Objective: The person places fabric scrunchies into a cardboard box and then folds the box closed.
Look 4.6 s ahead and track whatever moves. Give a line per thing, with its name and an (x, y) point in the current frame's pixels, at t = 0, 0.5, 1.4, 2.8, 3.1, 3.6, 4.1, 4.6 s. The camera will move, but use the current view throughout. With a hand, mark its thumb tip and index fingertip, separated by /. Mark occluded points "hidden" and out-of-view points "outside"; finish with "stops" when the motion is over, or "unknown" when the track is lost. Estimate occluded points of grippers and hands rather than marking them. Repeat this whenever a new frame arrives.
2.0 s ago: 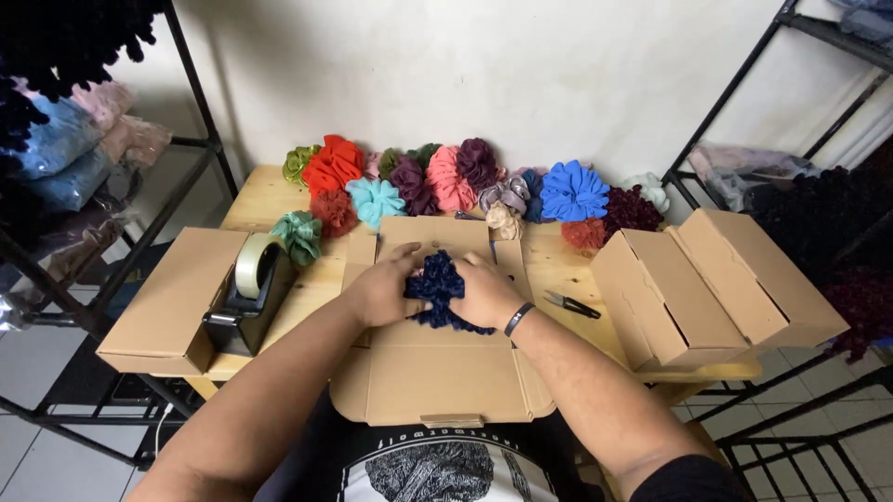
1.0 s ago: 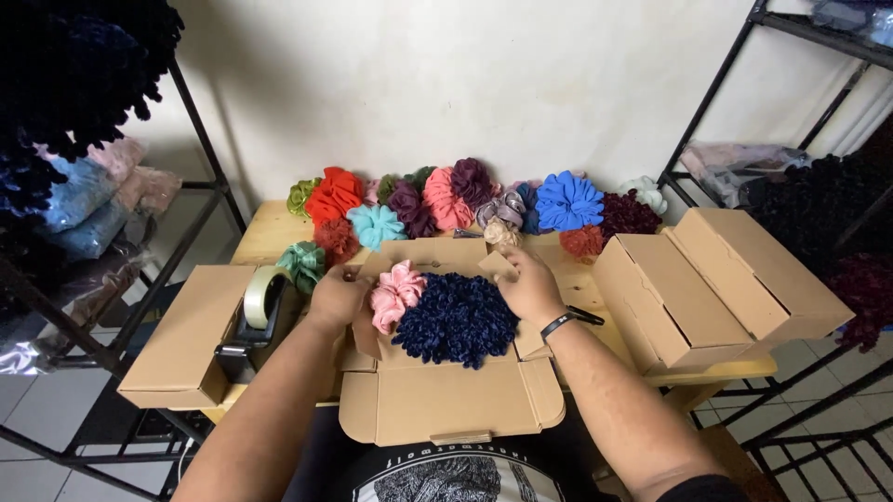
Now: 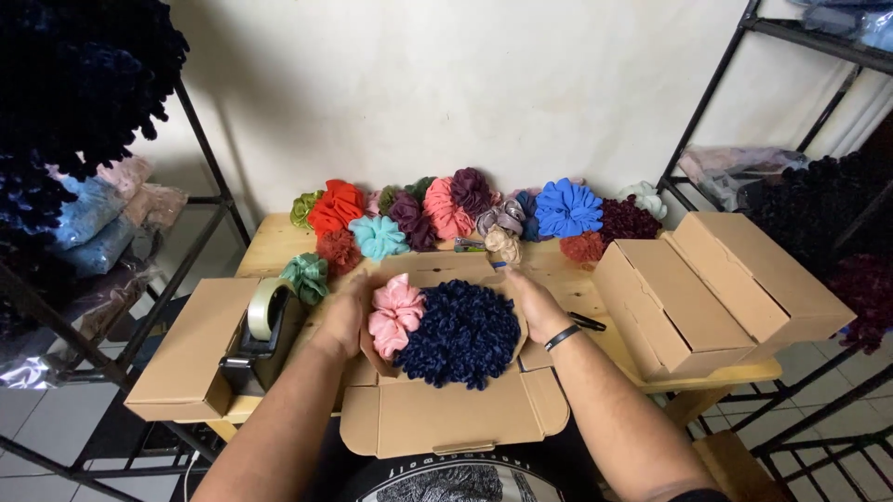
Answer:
navy blue fluffy scrunchie: (458, 333) (458, 336) (470, 343) (469, 274) (476, 291) (476, 291) (476, 291) (453, 291)
light pink satin scrunchie: (395, 314) (398, 319) (394, 333) (467, 331) (491, 338) (479, 357) (402, 346) (412, 383)
brown cardboard box with folding lid: (444, 321) (445, 322) (438, 327) (402, 280) (393, 333) (391, 324) (416, 366) (445, 376)
left hand: (384, 281)/(390, 284) (387, 280)/(386, 269) (410, 300)/(408, 283) (366, 298)/(358, 278) (345, 363)/(322, 346) (353, 314)/(304, 302) (368, 412)/(363, 387) (435, 441)/(428, 418)
right hand: (509, 269)/(499, 270) (485, 282)/(501, 255) (410, 367)/(409, 337) (572, 300)/(557, 290) (513, 345)/(509, 319) (509, 374)/(504, 362) (485, 329)/(493, 300) (477, 330)/(474, 306)

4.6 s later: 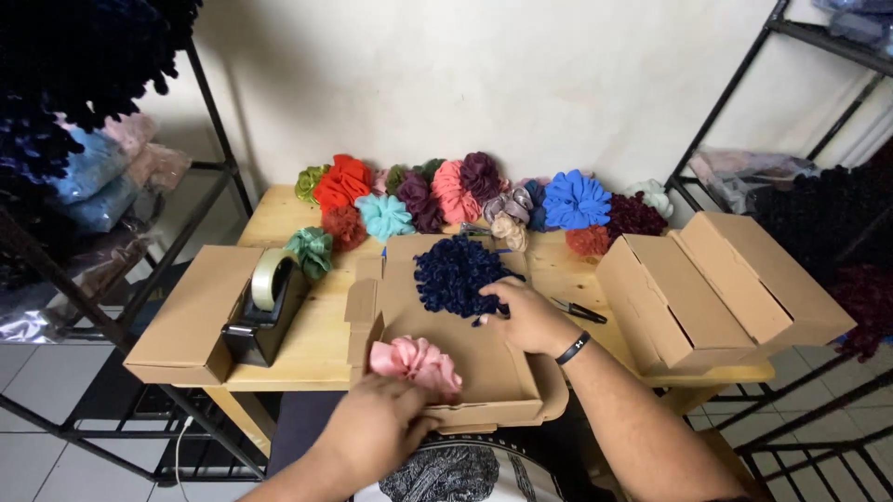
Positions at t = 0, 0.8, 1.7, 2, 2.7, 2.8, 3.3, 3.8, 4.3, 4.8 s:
navy blue fluffy scrunchie: (460, 276) (443, 346) (456, 357) (453, 362) (440, 278) (445, 292) (442, 283) (446, 289) (452, 310) (439, 312)
light pink satin scrunchie: (416, 365) (415, 394) (421, 395) (421, 417) (409, 353) (412, 354) (414, 348) (415, 354) (414, 361) (410, 361)
brown cardboard box with folding lid: (449, 360) (460, 378) (463, 378) (463, 388) (445, 309) (448, 304) (448, 305) (450, 316) (450, 322) (451, 331)
left hand: (436, 424)/(430, 401) (415, 345)/(418, 314) (403, 342)/(383, 296) (391, 378)/(393, 360) (377, 295)/(380, 278) (385, 297)/(395, 287) (385, 314)/(388, 281) (384, 317)/(393, 304) (398, 333)/(419, 303) (398, 307)/(412, 298)
right hand: (483, 316)/(480, 292) (451, 346)/(459, 339) (507, 352)/(513, 334) (526, 357)/(520, 351) (510, 300)/(505, 279) (505, 288)/(498, 272) (512, 294)/(513, 285) (534, 274)/(539, 286) (507, 301)/(490, 281) (467, 324)/(428, 273)

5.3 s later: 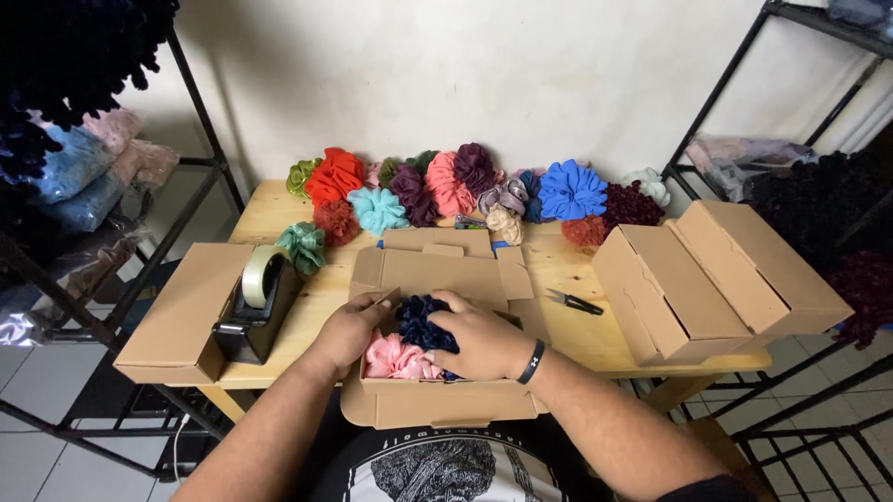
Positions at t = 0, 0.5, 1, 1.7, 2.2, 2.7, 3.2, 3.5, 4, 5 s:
navy blue fluffy scrunchie: (430, 325) (435, 342) (451, 337) (452, 341) (463, 336) (462, 338) (464, 349) (465, 352) (473, 363) (467, 353)
brown cardboard box with folding lid: (444, 335) (444, 338) (445, 339) (444, 340) (447, 336) (449, 338) (452, 346) (452, 349) (456, 363) (453, 346)
left hand: (397, 300)/(403, 294) (388, 299)/(394, 301) (382, 306)/(389, 298) (377, 303)/(386, 300) (383, 298)/(384, 301) (373, 307)/(384, 289) (361, 289)/(386, 289) (362, 303)/(385, 289) (373, 355)/(392, 314) (374, 272)/(373, 293)
right hand: (430, 357)/(429, 320) (423, 348)/(416, 320) (475, 351)/(467, 339) (466, 327)/(451, 282) (522, 296)/(521, 294) (532, 286)/(518, 280) (524, 290)/(506, 280) (541, 295)/(518, 279) (537, 315)/(518, 309) (521, 269)/(529, 244)

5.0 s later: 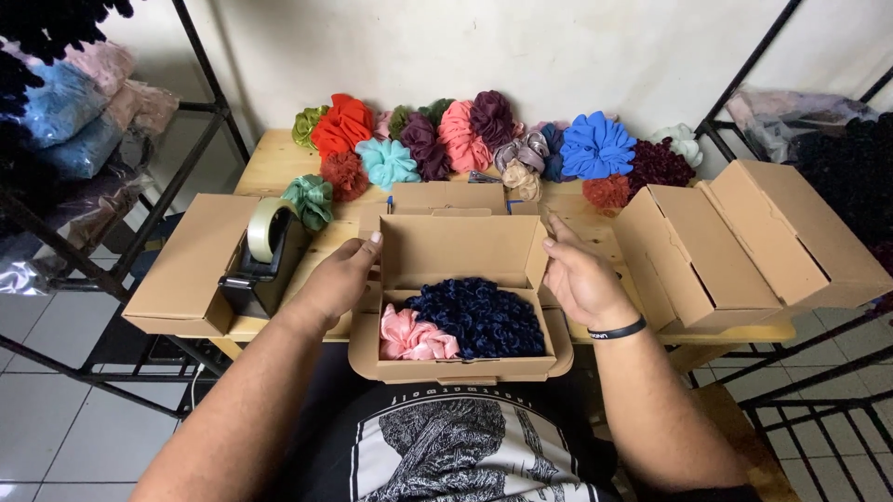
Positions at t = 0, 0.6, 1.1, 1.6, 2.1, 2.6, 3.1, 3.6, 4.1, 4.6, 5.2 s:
navy blue fluffy scrunchie: (477, 318) (476, 317) (478, 313) (484, 318) (484, 319) (530, 346) hidden hidden hidden hidden hidden
brown cardboard box with folding lid: (463, 311) (464, 310) (467, 314) (473, 317) (471, 322) (472, 330) (472, 326) stops
left hand: (382, 231)/(381, 253) (391, 320)/(381, 267) (392, 319)/(381, 274) (399, 321)/(387, 275) (391, 320)/(383, 271) (381, 323)/(393, 298) (446, 361)/(441, 337) (455, 364)/(452, 347) (457, 354)/(452, 359) (456, 347)/(450, 350) (455, 353)/(444, 356)
right hand: (540, 232)/(548, 205) (514, 304)/(526, 245) (551, 267)/(520, 264) (555, 255)/(539, 247) (567, 285)/(550, 275) (547, 296)/(529, 282) (518, 351)/(508, 323) (510, 353)/(506, 329) (506, 353)/(504, 330) stops

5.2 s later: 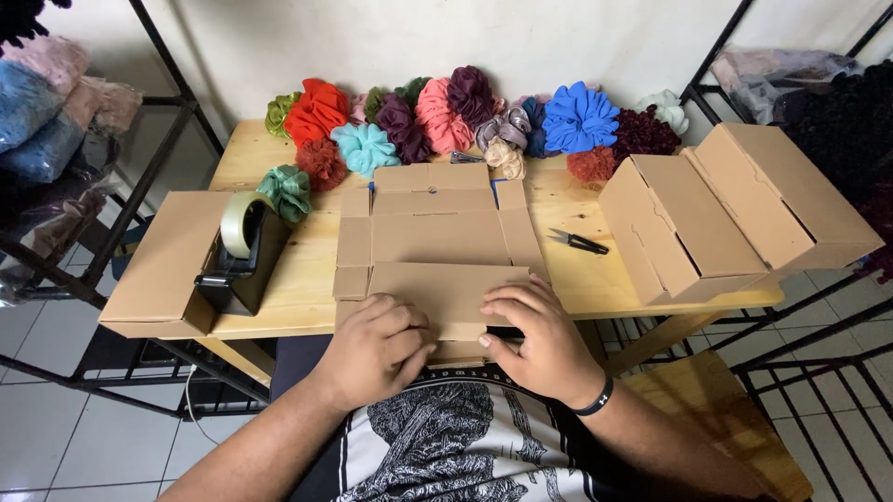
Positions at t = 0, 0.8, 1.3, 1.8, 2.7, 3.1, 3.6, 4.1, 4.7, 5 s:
brown cardboard box with folding lid: (451, 307) (451, 304) (452, 303) (451, 302) (450, 302) (439, 276) (440, 278) (445, 262) (473, 210) (464, 230)
left hand: (436, 340)/(425, 344) (430, 327)/(425, 318) (431, 332)/(426, 324) (423, 334)/(422, 325) (380, 309)/(366, 294) (399, 286)/(377, 238) (403, 295)/(376, 253) (334, 270)/(326, 242) (389, 289)/(361, 256) (398, 307)/(365, 266)
right hand: (484, 335)/(481, 311) (485, 329)/(483, 306) (483, 327)/(481, 316) (484, 326)/(481, 327) (517, 307)/(531, 271) (486, 282)/(495, 225) (465, 314)/(465, 259) (481, 299)/(487, 244) (494, 257)/(515, 192) (485, 270)/(490, 210)

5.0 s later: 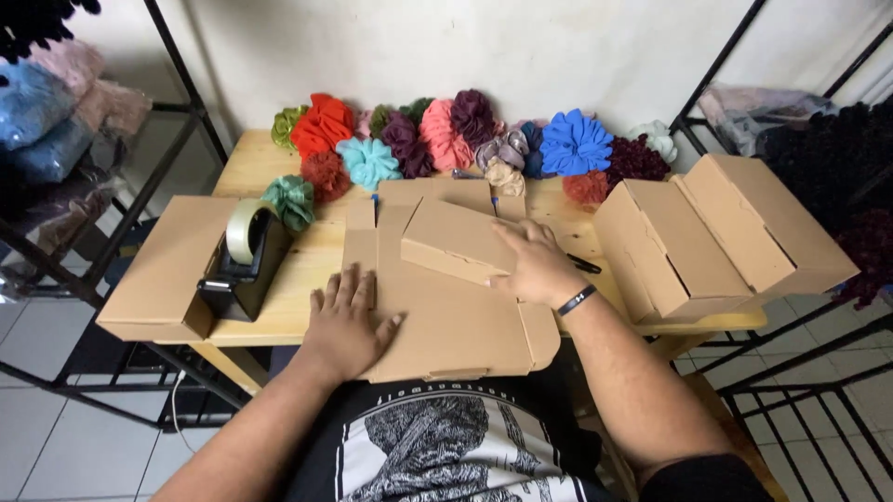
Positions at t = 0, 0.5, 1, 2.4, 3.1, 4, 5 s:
brown cardboard box with folding lid: (466, 243) (466, 242) (462, 246) (452, 254) (449, 265) (446, 250) (641, 170)
left hand: (400, 315)/(368, 274) (363, 357)/(377, 351) (371, 336)/(369, 343) (454, 293)/(444, 246) (404, 262)/(380, 227) (416, 277)/(404, 221) (330, 259)/(340, 248)
right hand: (486, 282)/(491, 225) (486, 280)/(497, 218) (495, 286)/(496, 220) (498, 272)/(497, 226) (514, 253)/(513, 233) (471, 326)/(472, 263) (632, 263)/(705, 215)

